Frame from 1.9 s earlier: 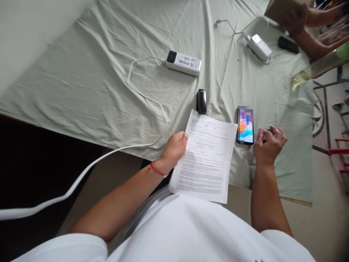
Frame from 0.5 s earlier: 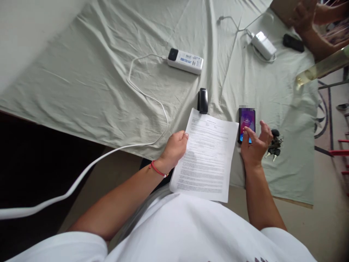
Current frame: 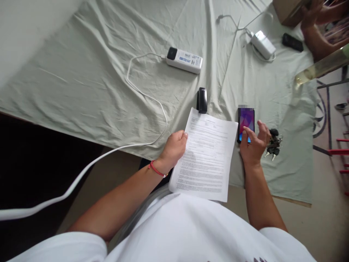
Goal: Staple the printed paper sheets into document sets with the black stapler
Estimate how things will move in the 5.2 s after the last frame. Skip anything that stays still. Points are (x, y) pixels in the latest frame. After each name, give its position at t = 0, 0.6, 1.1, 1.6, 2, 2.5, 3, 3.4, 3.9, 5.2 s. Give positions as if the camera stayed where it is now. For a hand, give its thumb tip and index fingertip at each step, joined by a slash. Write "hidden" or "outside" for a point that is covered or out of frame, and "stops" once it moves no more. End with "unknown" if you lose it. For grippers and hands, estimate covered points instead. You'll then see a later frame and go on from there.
stack of printed paper sheets: (205, 155) (205, 158) (202, 141) (209, 137) (208, 132) (203, 137) (209, 121) (208, 121) (222, 114) (221, 113)
left hand: (189, 133)/(187, 141) (193, 138)/(190, 144) (181, 126)/(182, 127) (195, 97)/(193, 99) (192, 112)/(193, 113) (189, 93)/(189, 101) (182, 94)/(183, 92) (184, 87)/(184, 90) (183, 90)/(184, 90) (184, 92)/(182, 91)
right hand: (246, 131)/(243, 128) (235, 145)/(242, 134) (223, 134)/(219, 131) (226, 127)/(226, 127) (226, 125)/(225, 125) (228, 125)/(230, 121) (232, 123)/(235, 127) (234, 121)/(237, 129) (250, 120)/(253, 128) (242, 120)/(244, 119)

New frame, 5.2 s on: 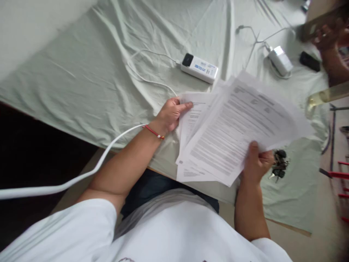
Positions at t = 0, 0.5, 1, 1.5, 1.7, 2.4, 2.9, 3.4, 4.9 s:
stack of printed paper sheets: (232, 131) (208, 142) (208, 141) (208, 141) (208, 141) (208, 141) (215, 138) (230, 133) (231, 132)
left hand: (196, 105)/(194, 102) (198, 113)/(190, 111) (199, 107)/(192, 105) (192, 99)/(190, 99) (191, 98)/(188, 98) (190, 102)/(183, 98) (194, 104)/(192, 103) (191, 98)/(188, 99) (198, 118)/(198, 111)
right hand: (253, 142)/(254, 139) (231, 143)/(232, 149) (231, 142)/(231, 147) (231, 142)/(235, 148) (231, 142)/(238, 141) (232, 142)/(233, 147) (240, 141)/(242, 151) (259, 142)/(256, 146) (266, 143)/(264, 146)

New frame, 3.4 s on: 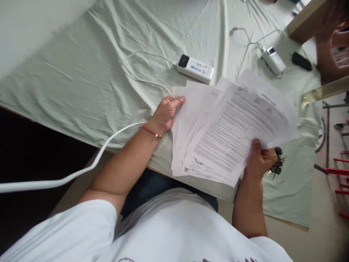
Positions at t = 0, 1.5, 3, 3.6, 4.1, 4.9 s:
stack of printed paper sheets: (226, 131) (227, 130) (222, 133) (224, 133) (225, 133) (211, 143)
left hand: (188, 98)/(185, 99) (195, 117)/(195, 110) (199, 106)/(197, 105) (199, 112)/(196, 108) (198, 107)/(196, 106) (204, 119)/(203, 116)
right hand: (255, 139)/(252, 143) (261, 139)/(260, 143) (247, 138)/(249, 139) (256, 139)/(253, 147) (263, 140)/(259, 155) (241, 138)/(237, 145)

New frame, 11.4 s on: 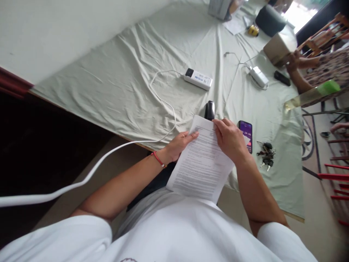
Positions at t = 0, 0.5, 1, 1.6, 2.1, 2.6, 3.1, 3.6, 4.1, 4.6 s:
left hand: (202, 132)/(203, 137) (209, 133)/(204, 141) (207, 130)/(208, 136) (205, 127)/(206, 138) (203, 126)/(207, 136) (198, 125)/(197, 132) (198, 126)/(195, 131) (200, 126)/(199, 129) (201, 123)/(201, 128) (200, 121)/(202, 127)
right hand: (216, 126)/(211, 123) (205, 125)/(193, 121) (208, 121)/(203, 118) (209, 120)/(206, 122) (211, 121)/(209, 128) (207, 123)/(206, 129) (207, 127)/(208, 134) (210, 124)/(211, 130) (213, 120)/(213, 126) (216, 119)/(213, 118)

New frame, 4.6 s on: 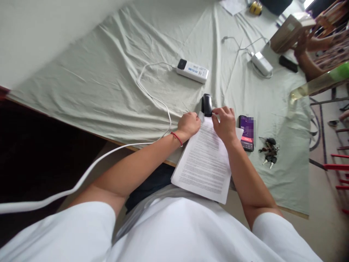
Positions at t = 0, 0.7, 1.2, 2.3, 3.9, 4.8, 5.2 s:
stack of printed paper sheets: (204, 160) (205, 159) (201, 160) (198, 156) (202, 130) (200, 131) (198, 127)
black stapler: (207, 105) (204, 108) (196, 113) (206, 111) hidden hidden hidden
left hand: (196, 118)/(199, 124) (194, 120)/(197, 125) (200, 123)/(197, 128) (179, 132)/(179, 134) (171, 136)/(166, 136) (169, 133)/(164, 135) (168, 134)/(164, 136)
right hand: (214, 115)/(210, 115) (197, 90)/(200, 84) (195, 98)/(194, 95) (216, 162)/(214, 156) (232, 130)/(224, 130) (219, 133)/(209, 134) (218, 134)/(209, 132)

